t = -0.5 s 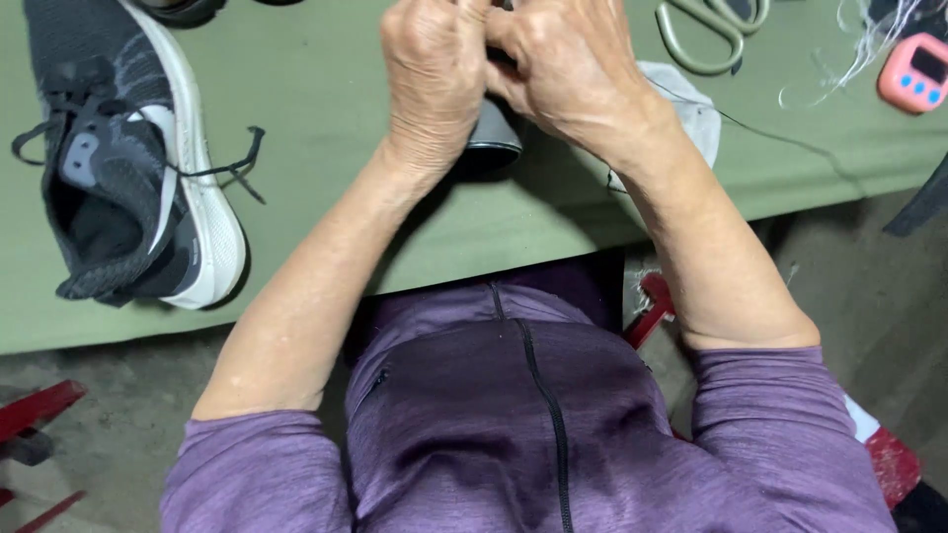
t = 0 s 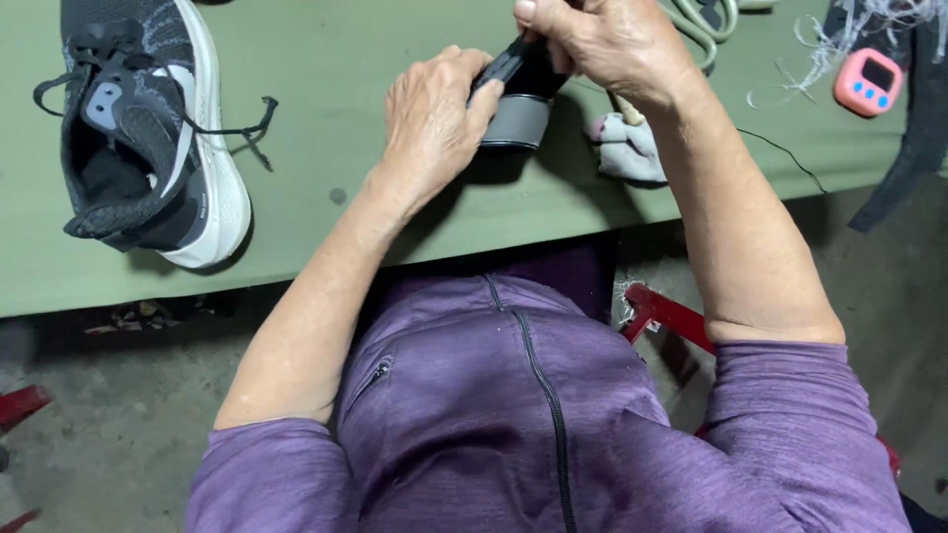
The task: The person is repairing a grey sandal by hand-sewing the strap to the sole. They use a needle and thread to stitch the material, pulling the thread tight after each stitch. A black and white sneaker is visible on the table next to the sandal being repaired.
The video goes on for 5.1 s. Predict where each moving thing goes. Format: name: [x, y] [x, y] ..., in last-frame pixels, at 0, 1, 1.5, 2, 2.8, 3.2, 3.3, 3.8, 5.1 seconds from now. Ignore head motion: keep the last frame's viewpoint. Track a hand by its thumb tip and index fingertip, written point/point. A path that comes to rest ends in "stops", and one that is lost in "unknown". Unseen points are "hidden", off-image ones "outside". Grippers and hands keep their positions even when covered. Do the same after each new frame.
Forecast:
grey strap sandal: [514, 86] [517, 62] [513, 53] [508, 49] [509, 52] [517, 58] [520, 56] [509, 63] [492, 53]
black sewing thread: hidden outside [524, 19] hidden hidden outside outside outside outside
left hand: [491, 83]/[475, 94] [494, 13]/[498, 14] outside/[483, 9] outside outside/[492, 9] [510, 12]/[516, 20] [505, 18]/[519, 21] outside/[505, 23] outside
right hand: [517, 7]/[526, 40] [583, 53]/[604, 48] [590, 35]/[601, 56] [701, 40]/[714, 36] [603, 39]/[598, 55] unknown

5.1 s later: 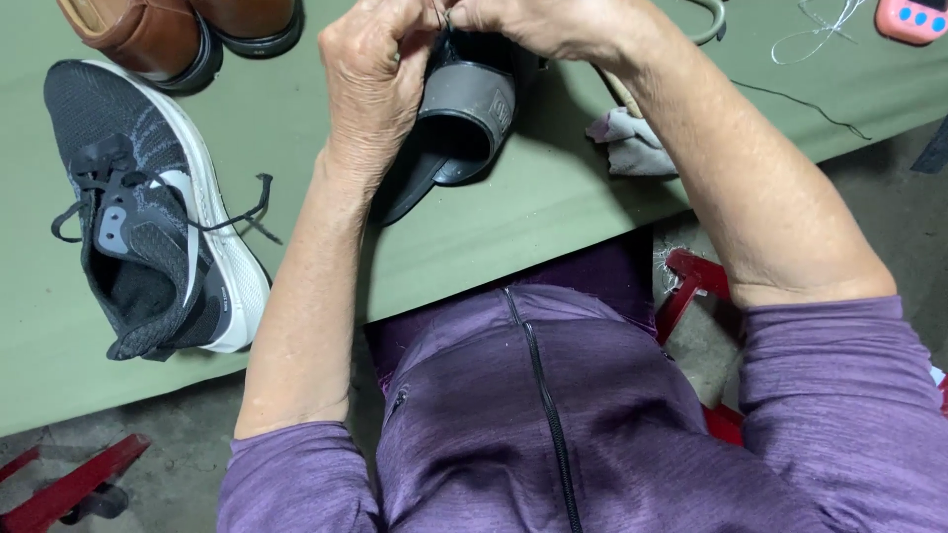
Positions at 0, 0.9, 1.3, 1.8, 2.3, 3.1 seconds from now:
grey strap sandal: [467, 81] [464, 97] [473, 109] [484, 97] [484, 96] [474, 103]
black sewing thread: [444, 18] [450, 31] [472, 66] [498, 76] [482, 67] [456, 53]
left hand: [422, 12]/[428, 30] [447, 35]/[422, 43] [456, 33]/[442, 41] [469, 23]/[464, 39] [468, 20]/[456, 58] [436, 17]/[407, 58]
right hand: [450, 18]/[456, 18] [501, 38]/[504, 46] [533, 94]/[526, 91] [512, 77]/[519, 76] [524, 67]/[527, 80] [488, 78]/[500, 88]

